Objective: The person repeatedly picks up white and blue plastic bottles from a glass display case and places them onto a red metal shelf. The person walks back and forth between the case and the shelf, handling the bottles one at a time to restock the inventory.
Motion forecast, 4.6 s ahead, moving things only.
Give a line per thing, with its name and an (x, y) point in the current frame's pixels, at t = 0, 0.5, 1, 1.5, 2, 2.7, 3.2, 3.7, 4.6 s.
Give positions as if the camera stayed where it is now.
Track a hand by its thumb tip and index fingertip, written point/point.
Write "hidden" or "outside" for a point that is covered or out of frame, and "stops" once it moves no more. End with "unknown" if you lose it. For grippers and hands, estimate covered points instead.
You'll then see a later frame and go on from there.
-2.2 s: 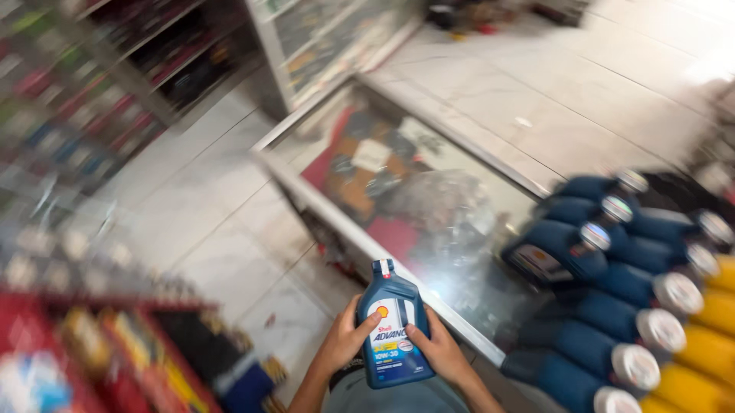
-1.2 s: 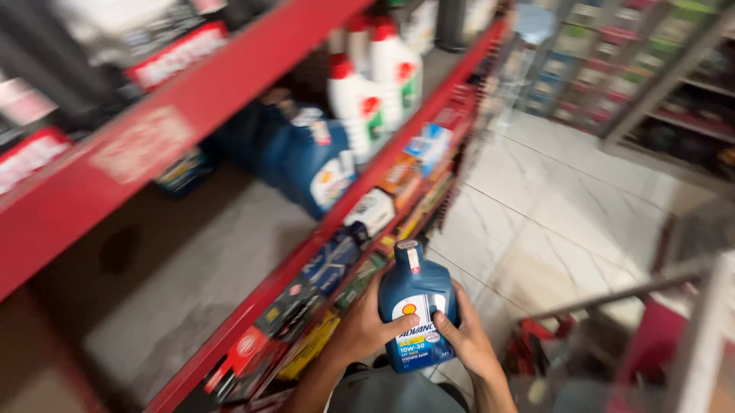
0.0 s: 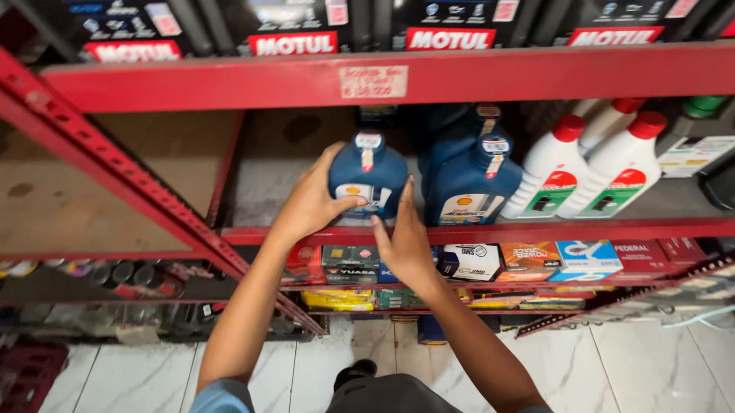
blue Shell Advance oil bottle: (367, 180) (373, 163) (396, 122) (406, 133) (407, 126) stops
left hand: (364, 202)/(344, 143) (366, 197)/(337, 142) (393, 142)/(370, 97) (394, 131)/(390, 115) (426, 201)/(425, 160) outside outside outside outside
right hand: (375, 220)/(411, 180) (374, 225)/(400, 187) (382, 221)/(399, 193) (387, 222)/(401, 196) (406, 232)/(415, 207) outside outside outside unknown

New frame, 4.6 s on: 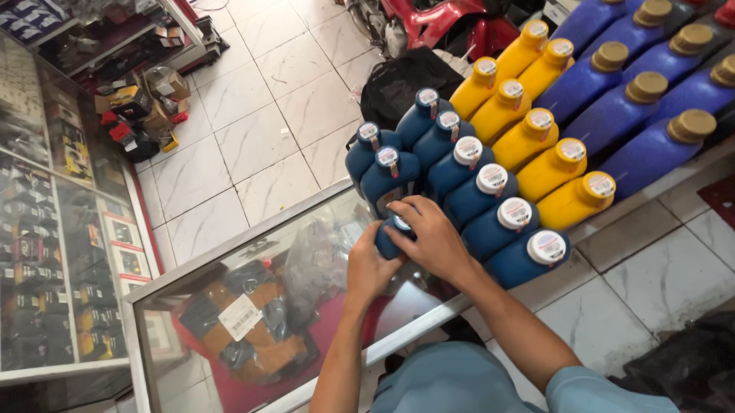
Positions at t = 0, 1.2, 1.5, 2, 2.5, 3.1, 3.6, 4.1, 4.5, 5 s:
blue Shell Advance oil bottle: (396, 235) outside outside outside hidden hidden hidden hidden hidden hidden
left hand: (407, 254)/(388, 227) outside outside unknown
right hand: (389, 231)/(391, 203) outside/(356, 410) outside outside outside unknown

